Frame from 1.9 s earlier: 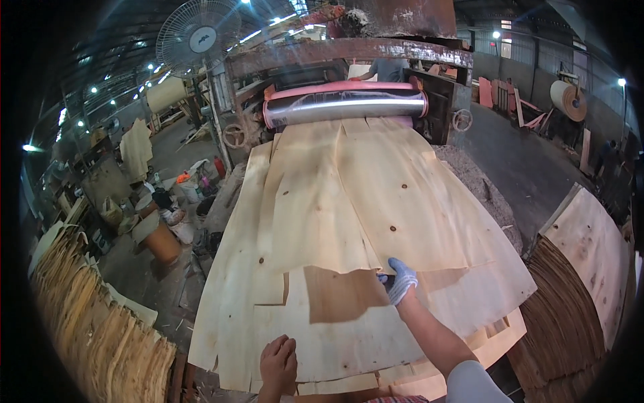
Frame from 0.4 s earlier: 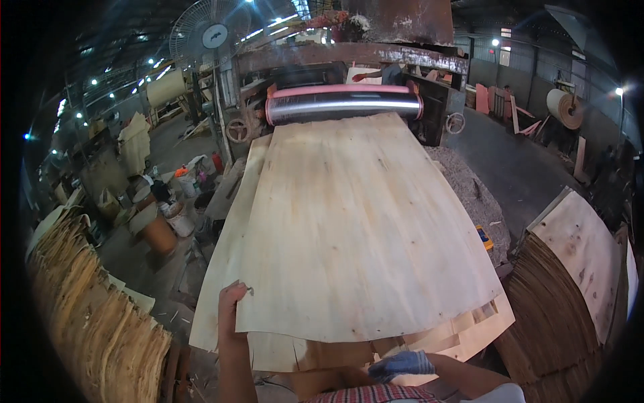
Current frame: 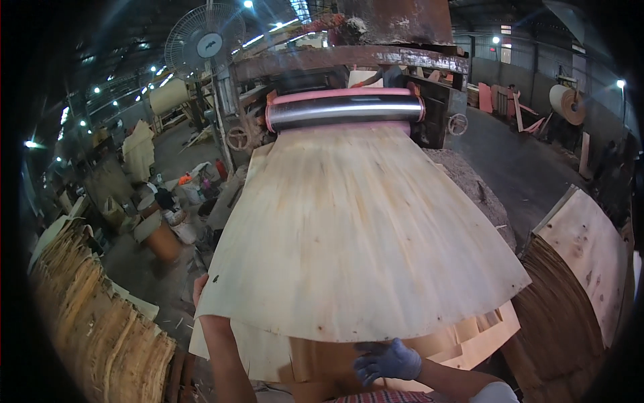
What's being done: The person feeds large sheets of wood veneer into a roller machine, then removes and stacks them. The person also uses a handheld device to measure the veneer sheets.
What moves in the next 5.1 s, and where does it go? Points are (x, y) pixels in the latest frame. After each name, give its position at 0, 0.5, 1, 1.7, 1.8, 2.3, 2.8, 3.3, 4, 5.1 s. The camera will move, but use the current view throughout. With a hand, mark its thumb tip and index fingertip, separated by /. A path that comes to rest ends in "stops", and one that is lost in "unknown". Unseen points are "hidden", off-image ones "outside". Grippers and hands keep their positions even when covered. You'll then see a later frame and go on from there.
wide pale veneer sheet: (354, 217) (350, 169) (348, 144) hidden hidden hidden hidden hidden hidden hidden
veneer sheet with small knots and split: hidden (335, 282) (335, 282) (339, 259) (335, 264) (345, 262) (345, 263) (332, 233) (340, 172) hidden
ragged veneer sheet with knot holes: hidden hidden hidden hidden hidden hidden hidden (342, 358) (342, 358) (341, 263)
left hand: (204, 277)/(216, 266) (220, 268)/(237, 261) (271, 326)/(264, 314) (247, 361)/(238, 351) (241, 367)/(237, 359) (275, 370)/(293, 369) (298, 385)/(312, 380) (293, 336)/(296, 333) (310, 218)/(316, 221) (204, 357)/(210, 356)
right hand: (397, 334)/(360, 348) (365, 221)/(359, 224) (356, 256)/(350, 258) (400, 368)/(391, 377) (409, 363)/(392, 373) (420, 342)/(404, 340) (423, 344)/(403, 342) (416, 309)/(396, 306) (380, 204)/(372, 207) (416, 349)/(398, 354)

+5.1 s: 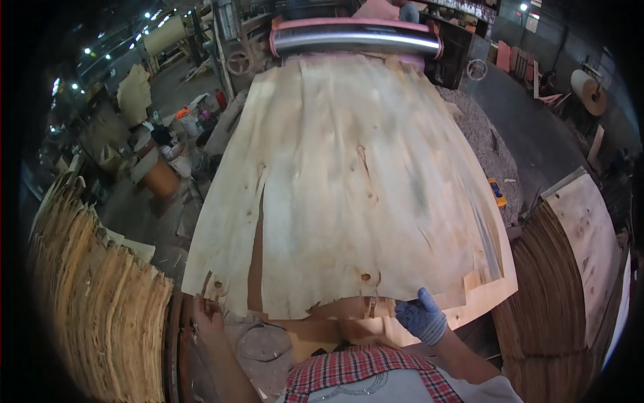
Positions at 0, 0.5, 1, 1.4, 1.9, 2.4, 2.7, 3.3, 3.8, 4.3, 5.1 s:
ragged veneer sheet with knot holes: (347, 181) (368, 153) (369, 110) (374, 79) (374, 79) hidden hidden hidden hidden hidden hidden
veneer sheet with crack and brown streak: hidden hidden (390, 101) (390, 101) (390, 101) (331, 170) (324, 183) (317, 133) (347, 126) (356, 90) (352, 49)
left hand: (197, 294)/(203, 292) (215, 272)/(215, 264) (242, 169)/(246, 172) (281, 172)/(279, 166) (197, 292)/(189, 288) (175, 281)/(179, 276) (183, 270)/(186, 260) (175, 239)/(173, 230) (233, 245)/(232, 235) (283, 159)/(287, 160) (253, 268)/(248, 263)
right hand: (421, 289)/(401, 291) (479, 252)/(465, 243) (443, 178)/(437, 175) (425, 145)/(421, 148) (420, 258)/(414, 263) (394, 303)/(383, 307) (385, 310)/(367, 322) (361, 287)/(356, 275) (412, 227)/(412, 214) (397, 140)/(394, 139) (405, 296)/(395, 308)

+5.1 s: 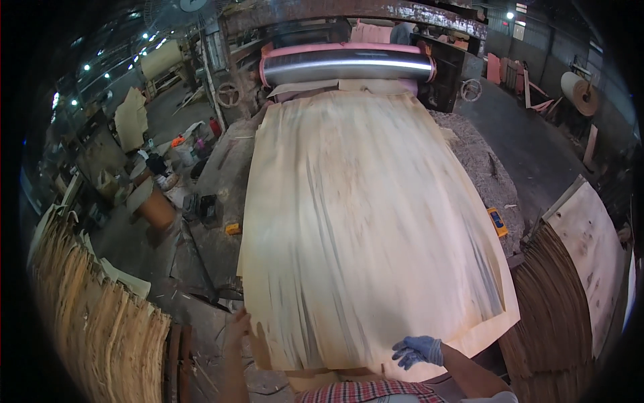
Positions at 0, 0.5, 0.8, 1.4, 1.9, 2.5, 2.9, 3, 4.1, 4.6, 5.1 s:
veneer sheet with grey streaks: (367, 222) (356, 216) (354, 183) (351, 128) (351, 128) hidden hidden hidden hidden hidden hidden
veneer sheet with brown knots and streak: hidden (368, 234) (368, 234) (368, 234) (368, 234) (364, 243) (362, 196) (371, 183) (366, 86) hidden hidden
wavy veneer sheet with round knots: hidden hidden hidden hidden hidden hidden hidden hidden (362, 181) (338, 178) (348, 151)
left hand: (249, 316)/(245, 310) (223, 284)/(239, 275) (238, 231)/(253, 229) (283, 262)/(285, 256) (277, 332)/(269, 322) (258, 320)/(262, 313) (250, 245)/(252, 242) (259, 242)/(258, 238) (256, 252)/(246, 242) (230, 246)/(235, 240) (236, 230)/(240, 224)
right hand: (403, 340)/(394, 351) (401, 336)/(389, 346) (404, 282)/(399, 281) (372, 198)/(367, 195) (399, 322)/(390, 321) (402, 369)/(390, 383) (384, 317)/(372, 320) (390, 290)/(379, 293) (383, 260)/(376, 264) (378, 295)/(366, 299) (380, 242)/(375, 245)

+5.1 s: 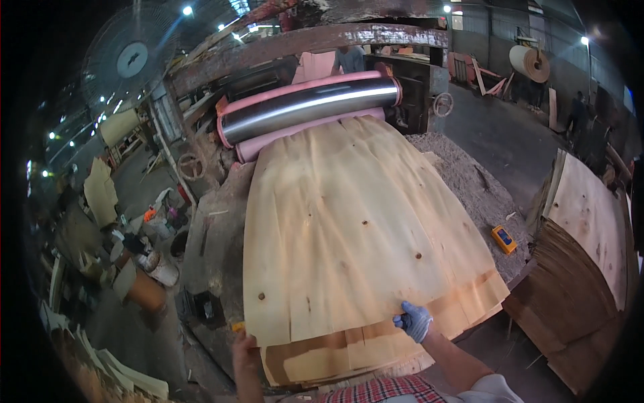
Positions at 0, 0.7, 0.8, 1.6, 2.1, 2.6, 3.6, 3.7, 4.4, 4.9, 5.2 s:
wavy veneer sheet with round knots: (352, 222) (337, 144) (337, 144) hidden hidden hidden hidden hidden hidden hidden hidden
yellowish veneer sheet with small knots: (367, 345) (367, 345) (367, 345) (355, 252) (361, 237) (351, 185) hidden hidden hidden hidden hidden
smooth pale veneer sheet: hidden hidden hidden hidden hidden (380, 301) (278, 255) (290, 257) (359, 205) (336, 156) (336, 156)
split yellowish veneer sheet with knots: hidden hidden hidden hidden hidden hidden hidden hidden (389, 330) (389, 330) (373, 257)
left hand: (253, 334)/(253, 324) (274, 336)/(272, 331) (275, 339)/(274, 335) (257, 351)/(259, 349) (241, 329)/(250, 316) (285, 322)/(282, 313) (192, 329)/(202, 316) (193, 334)/(203, 320) (326, 365)/(315, 347) (305, 354)/(291, 342) (287, 346)/(278, 339)
right hand: (407, 306)/(401, 308) (370, 295)/(365, 299) (372, 302)/(367, 305) (407, 352)/(397, 358) (402, 334)/(391, 341) (360, 251)/(354, 255) (336, 385)/(319, 388) (362, 373)/(344, 377) (386, 290)/(380, 293) (363, 302)/(353, 303) (410, 342)/(401, 346)

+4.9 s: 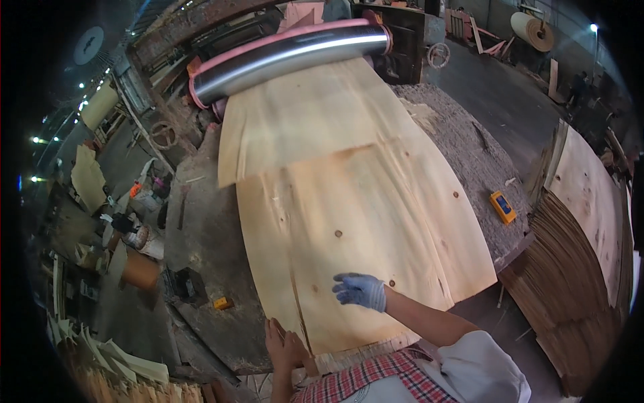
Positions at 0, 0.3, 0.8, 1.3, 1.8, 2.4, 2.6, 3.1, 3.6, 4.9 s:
split yellowish veneer sheet with knots: (357, 237) (356, 227) (337, 230) (336, 200) (345, 183) (339, 191) (331, 189) (336, 190) (336, 174) (287, 95)
left hand: (288, 333)/(274, 320) (269, 326)/(260, 318) (269, 342)/(273, 326) (240, 327)/(247, 315) (244, 320)/(236, 302) (230, 321)/(216, 307) (210, 298)/(212, 288) (222, 315)/(231, 311) (259, 303)/(267, 295) (320, 319)/(308, 304)
right hand: (346, 278)/(336, 278) (398, 320)/(388, 323) (415, 337)/(403, 351) (382, 291)/(368, 286) (400, 276)/(381, 273) (449, 258)/(447, 252) (442, 246)/(447, 239) (433, 231)/(438, 214) (453, 212)/(456, 201) (446, 244)/(448, 235)

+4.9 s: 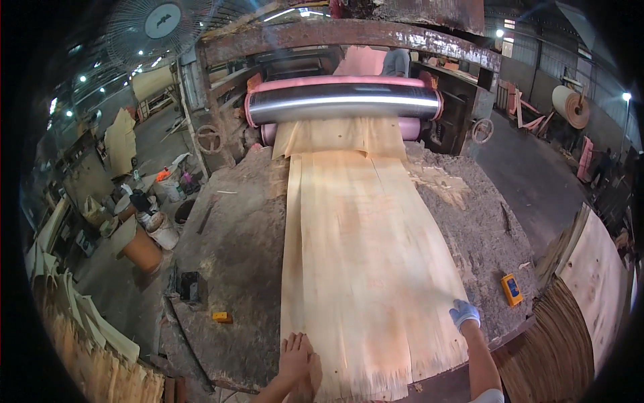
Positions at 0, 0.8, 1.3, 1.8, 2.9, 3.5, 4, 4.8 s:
medium veneer sheet with frayed end: (367, 262) (363, 272) (368, 245) (358, 184) hidden hidden hidden hidden
narrow veneer strip: (292, 257) (292, 257) (292, 257) (327, 300) (311, 271) (272, 200) (272, 200) hidden
left hand: (313, 355)/(305, 337) (314, 360)/(318, 347) (279, 324)/(293, 317) (278, 355)/(278, 348) (264, 343)/(270, 340) (266, 349)/(273, 338) (320, 392)/(331, 384) outside
right hand: (452, 312)/(457, 303) (403, 398)/outside (404, 328)/(393, 327) (373, 321)/(366, 318) (385, 355)/(380, 359) (346, 310)/(342, 309) outside/(351, 400) outside

